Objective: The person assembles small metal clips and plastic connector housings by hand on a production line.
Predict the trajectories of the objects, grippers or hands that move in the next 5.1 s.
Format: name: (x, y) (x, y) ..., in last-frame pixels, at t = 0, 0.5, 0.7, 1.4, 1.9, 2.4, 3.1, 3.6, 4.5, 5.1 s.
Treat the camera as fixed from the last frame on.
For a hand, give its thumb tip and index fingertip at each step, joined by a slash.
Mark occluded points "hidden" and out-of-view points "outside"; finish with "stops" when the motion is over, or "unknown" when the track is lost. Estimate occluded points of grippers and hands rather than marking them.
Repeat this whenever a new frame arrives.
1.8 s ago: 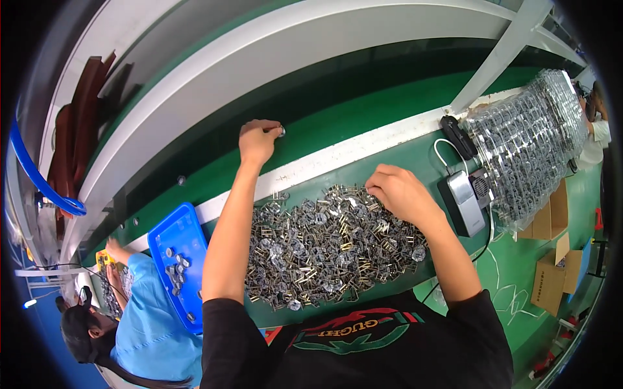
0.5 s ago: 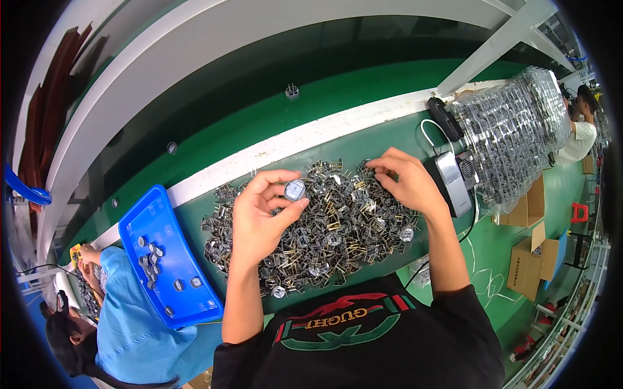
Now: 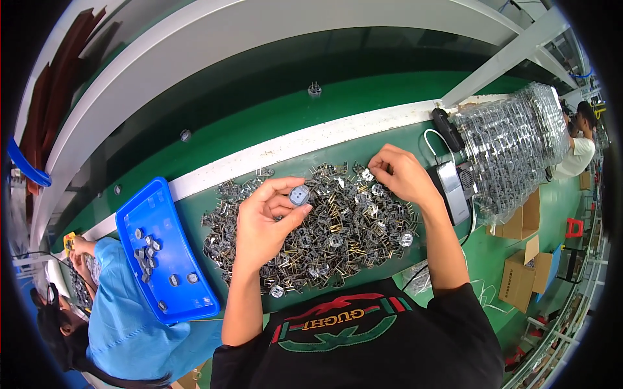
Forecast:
grey round connector housing: (300, 195) (298, 201) (304, 202) (353, 204) (368, 204) (403, 195) (360, 166) (312, 100) stops
grey round connector housing: (186, 135) (186, 135) (186, 135) (186, 135) (186, 135) (186, 135) (186, 135) (186, 135) (338, 186) (329, 197)
pronged metal clip: (367, 174) (356, 181) (348, 186) (390, 195) (370, 203) (404, 195) (361, 166) (312, 98) stops
pronged metal clip: hidden hidden hidden hidden hidden hidden hidden hidden (344, 183) (323, 198)
left hand: (308, 209)/(300, 180) (309, 212)/(301, 185) (311, 214)/(306, 180) (312, 225)/(307, 196) (311, 228)/(304, 199) (317, 221)/(310, 190) (307, 170)/(304, 155) (250, 107)/(246, 95) (350, 202)/(337, 168) (335, 210)/(330, 178)
right hand: (373, 171)/(370, 163) (374, 173)/(369, 167) (358, 192)/(346, 178) (335, 207)/(340, 198) (330, 214)/(330, 203) (335, 205)/(336, 194) (378, 184)/(368, 164) (385, 168)/(384, 164) (365, 182)/(368, 171) (349, 207)/(337, 184)

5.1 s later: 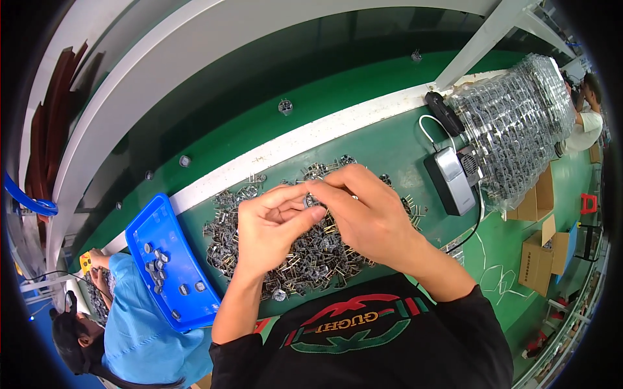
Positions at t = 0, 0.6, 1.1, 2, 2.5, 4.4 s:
grey round connector housing: (311, 200) (237, 122) (396, 66) stops
grey round connector housing: (185, 160) (185, 160) (190, 151) (268, 187) (304, 206) (371, 65)
pronged metal clip: (313, 199) (360, 125) (396, 65) stops
pronged metal clip: hidden hidden (362, 164) (332, 169) (312, 202) (371, 63)
left hand: (323, 212)/(315, 180) (248, 115)/(241, 114) (207, 155)/(203, 143) (281, 196)/(281, 170) (313, 219)/(314, 186) (226, 137)/(223, 130)
right hand: (336, 208)/(317, 187) (348, 166)/(346, 151) (363, 172)/(360, 164) (346, 177)/(341, 167) (328, 201)/(324, 193) (344, 176)/(339, 163)

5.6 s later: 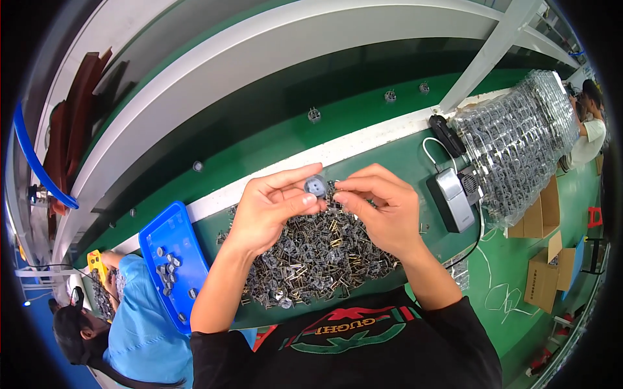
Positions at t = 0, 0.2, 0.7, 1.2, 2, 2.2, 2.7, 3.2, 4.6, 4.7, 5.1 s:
grey round connector housing: (314, 187) (321, 203) (329, 202) (297, 151) (280, 123) stops
grey round connector housing: (198, 166) (198, 166) (198, 166) (198, 166) (198, 166) (198, 166) (198, 166) (262, 136) (325, 226) (324, 215) (244, 145)
pronged metal clip: (332, 190) (332, 199) (329, 201) (299, 150) (280, 122) stops
pronged metal clip: hidden hidden hidden hidden hidden hidden (374, 166) (378, 180) (325, 225) (318, 211) (294, 170)
left hand: (312, 197)/(316, 166) (321, 220)/(320, 189) (330, 223)/(324, 186) (290, 153)/(291, 144) (245, 288)/(228, 274) (246, 293)/(226, 281) (237, 270)/(217, 254) (255, 144)/(259, 128) (335, 237)/(337, 204) (318, 221)/(323, 196) (248, 147)/(244, 141)
right hand: (340, 197)/(339, 185) (340, 201)/(346, 194) (337, 204)/(339, 196) (351, 173)/(337, 158) (411, 165)/(404, 156) (393, 180)/(385, 170) (375, 164)/(372, 154) (373, 180)/(374, 173) (342, 222)/(334, 212) (362, 208)/(352, 195) (345, 184)/(341, 177)

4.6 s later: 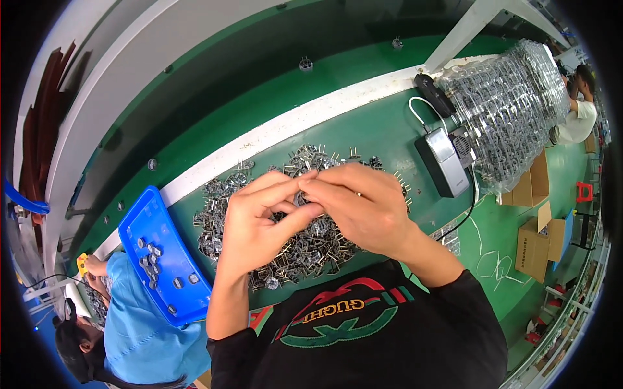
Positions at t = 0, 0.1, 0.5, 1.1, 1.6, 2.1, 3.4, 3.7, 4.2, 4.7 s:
grey round connector housing: (302, 198) (300, 184) (202, 113) (283, 68) stops
grey round connector housing: (153, 164) (153, 164) (153, 164) (187, 176) (233, 190) (343, 225) (193, 116) (203, 108) stops
grey round connector housing: hidden hidden hidden hidden hidden hidden (154, 178) (164, 173) (189, 163) (254, 191)
pronged metal clip: (304, 196) (301, 184) (293, 133) (282, 67) stops
pronged metal clip: hidden hidden hidden (328, 132) (460, 161) (395, 242) (192, 114) (202, 106) stops
left hand: (317, 210)/(316, 171) (297, 193)/(300, 164) (219, 120)/(215, 115) (175, 152)/(169, 144) (215, 190)/(206, 167) (308, 218)/(287, 193) (203, 117)/(199, 118) (163, 153)/(155, 159) (198, 163)/(189, 155) (267, 200)/(251, 175)
right hand: (324, 192)/(313, 180) (345, 174)/(333, 160) (325, 150)/(320, 142) (337, 131)/(330, 121) (320, 133)/(316, 124) (323, 204)/(323, 195) (323, 156)/(320, 143) (319, 153)/(316, 145) (331, 157)/(323, 153) (341, 161)/(325, 153)

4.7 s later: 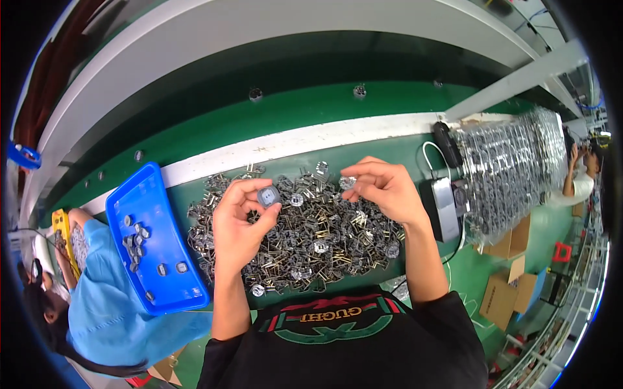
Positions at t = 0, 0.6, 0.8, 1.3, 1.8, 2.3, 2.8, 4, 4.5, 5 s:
grey round connector housing: (269, 196) (299, 208) (307, 210) (317, 219) (265, 131) (361, 86) stops
grey round connector housing: (138, 155) (138, 155) (138, 155) (138, 155) (138, 155) (171, 144) (207, 135) hidden hidden (277, 104)
pronged metal clip: (348, 183) (334, 201) (322, 210) (318, 219) (268, 131) (361, 84) stops
left hand: (278, 208)/(269, 180) (308, 226)/(307, 191) (310, 228)/(313, 193) (316, 238)/(324, 202) (255, 135)/(252, 126) (208, 115)/(196, 107) (203, 135)/(203, 126) (297, 211)/(304, 186) (306, 207)/(317, 181) (246, 110)/(245, 103)
right hand: (357, 188)/(344, 177) (341, 202)/(331, 195) (331, 216)/(325, 200) (327, 223)/(325, 213) (353, 169)/(341, 156) (341, 167)/(341, 163) (345, 185)/(348, 179) (329, 207)/(334, 190) (333, 209)/(341, 198) (353, 174)/(352, 157)

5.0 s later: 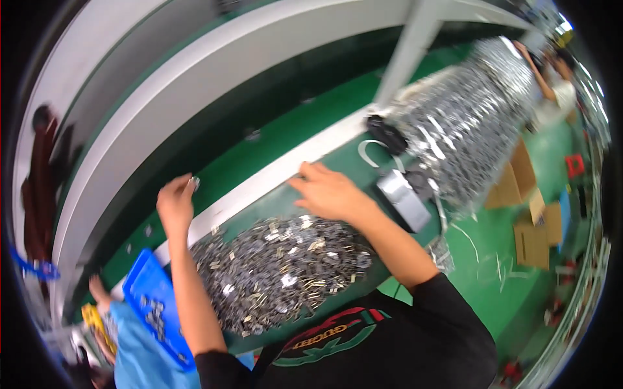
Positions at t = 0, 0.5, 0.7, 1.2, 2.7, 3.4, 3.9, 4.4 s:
grey round connector housing: (194, 183) (174, 183) stops
grey round connector housing: (148, 230) (151, 226) (152, 224) (170, 246) (186, 221) (203, 178) stops
grey round connector housing: hidden (128, 248) (128, 248) (128, 248) (128, 248) (154, 222) (211, 223) (259, 253)
pronged metal clip: (196, 182) (174, 181) stops
pronged metal clip: hidden hidden hidden (200, 240) (187, 220) (203, 176) stops
pronged metal clip: hidden hidden hidden hidden hidden hidden (285, 221) (275, 243)
left hand: (193, 185)/(191, 178) (158, 208)/(149, 200) (160, 224)/(154, 216) (204, 237)/(188, 217) (195, 216)/(194, 205) (155, 223)/(148, 213) (211, 227)/(207, 209) (239, 256)/(259, 233)
right hand: (300, 202)/(294, 187) (297, 197)/(291, 188) (254, 213)/(254, 206) (242, 233)/(230, 234) (316, 197)/(304, 187) (330, 204)/(317, 197) (293, 224)/(285, 214) (286, 245)/(278, 234)

